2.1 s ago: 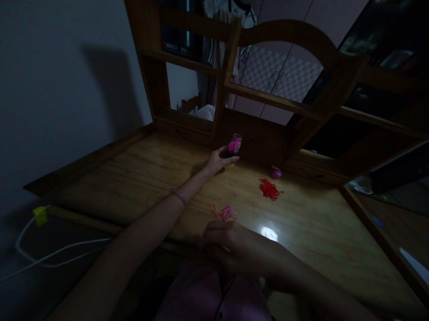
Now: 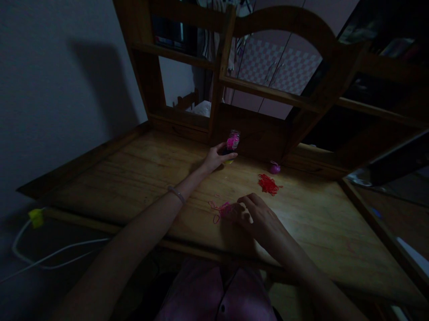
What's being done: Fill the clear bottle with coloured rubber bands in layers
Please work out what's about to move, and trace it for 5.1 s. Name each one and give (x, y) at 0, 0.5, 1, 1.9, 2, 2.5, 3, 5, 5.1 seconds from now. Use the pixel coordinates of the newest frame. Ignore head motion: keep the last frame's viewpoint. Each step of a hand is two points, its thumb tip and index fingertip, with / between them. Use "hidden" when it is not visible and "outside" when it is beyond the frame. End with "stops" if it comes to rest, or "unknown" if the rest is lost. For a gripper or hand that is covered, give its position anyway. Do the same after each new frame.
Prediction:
small clear bottle: (231, 145) (231, 146) (232, 146) (233, 146) (233, 146) (245, 161) (244, 163) (228, 145) (230, 147)
bunch of pink rubber bands: (224, 210) (222, 210) (220, 209) (223, 214) (222, 211) (268, 150) (260, 150) hidden hidden
left hand: (236, 155)/(233, 146) (237, 155)/(234, 146) (237, 155)/(234, 146) (237, 156)/(234, 147) (237, 156)/(234, 147) (246, 173)/(246, 157) (247, 174)/(246, 160) (235, 153)/(230, 147) (236, 153)/(230, 147)
right hand: (239, 218)/(237, 208) (230, 214)/(222, 212) (233, 223)/(210, 207) (222, 218)/(220, 218) (226, 217)/(226, 215) (269, 156)/(267, 152) (259, 155)/(257, 153) unknown

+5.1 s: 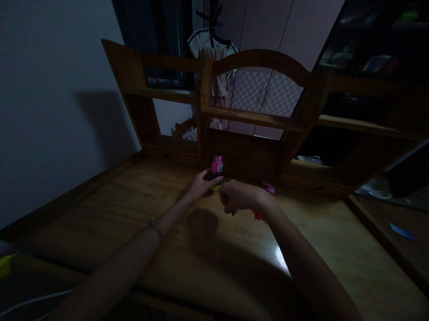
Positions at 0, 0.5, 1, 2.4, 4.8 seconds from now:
right hand: (231, 211)/(227, 209) (230, 240)/(226, 231) (220, 261)/(220, 251) (216, 255)/(210, 258) (196, 248)/(195, 248)

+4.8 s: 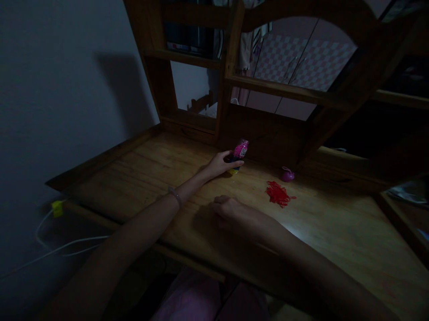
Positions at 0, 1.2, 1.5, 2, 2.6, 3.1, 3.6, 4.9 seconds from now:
small clear bottle: (239, 155) (251, 173) (250, 171) (251, 170) (251, 171) (253, 170) (252, 167) (245, 172)
single pink rubber band: hidden (222, 223) (222, 223) (222, 223) (222, 223) (222, 223) hidden (255, 175)
left hand: (244, 163)/(241, 156) (253, 186)/(256, 171) (253, 185)/(255, 170) (253, 184)/(255, 170) (254, 185)/(256, 170) (253, 186)/(256, 170) (253, 182)/(254, 168) (251, 181)/(254, 171)
right hand: (212, 219)/(211, 219) (268, 164)/(264, 161) (271, 162)/(266, 160) (275, 155)/(272, 154) (274, 163)/(267, 162) (279, 149)/(273, 147) (229, 225)/(218, 219) (256, 179)/(253, 177)

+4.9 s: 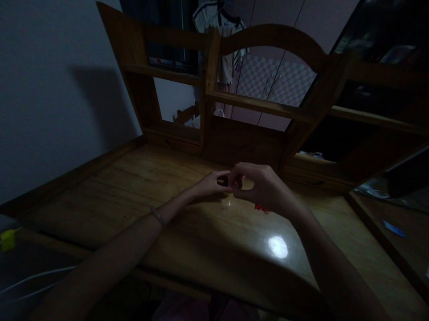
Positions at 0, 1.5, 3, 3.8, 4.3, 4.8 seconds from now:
right hand: (236, 189)/(232, 187) (256, 181)/(243, 182) (251, 183)/(237, 158) (247, 185)/(239, 168) (257, 177)/(245, 167) (250, 185)/(237, 174)

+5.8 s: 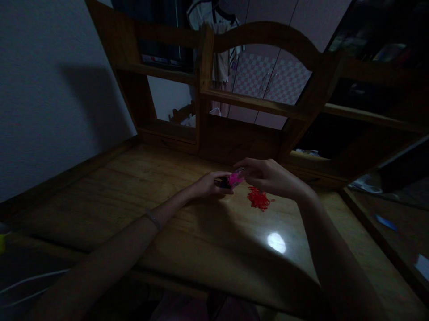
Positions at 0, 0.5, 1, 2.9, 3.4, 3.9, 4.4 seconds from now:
left hand: (233, 194)/(236, 178) (233, 194)/(237, 178) (233, 194)/(236, 178) (231, 186)/(230, 172) stops

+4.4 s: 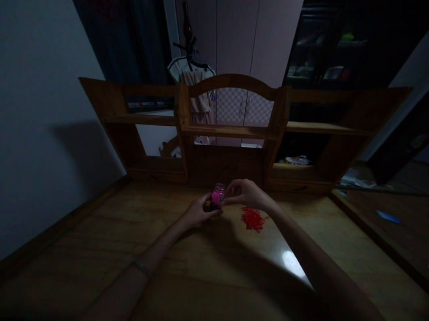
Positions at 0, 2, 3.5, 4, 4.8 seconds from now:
small clear bottle: (217, 198) (218, 198) (229, 210) (227, 208) (226, 208)
bunch of red rubber bands: (253, 218) (253, 218) (247, 214) (257, 198) (231, 193)
left hand: (222, 212)/(220, 196) (222, 211)/(220, 197) (231, 225)/(230, 207) stops
right hand: (225, 203)/(228, 195) (312, 229)/(305, 207) (257, 219)/(251, 218) (259, 200)/(257, 198) (233, 195)/(231, 194)

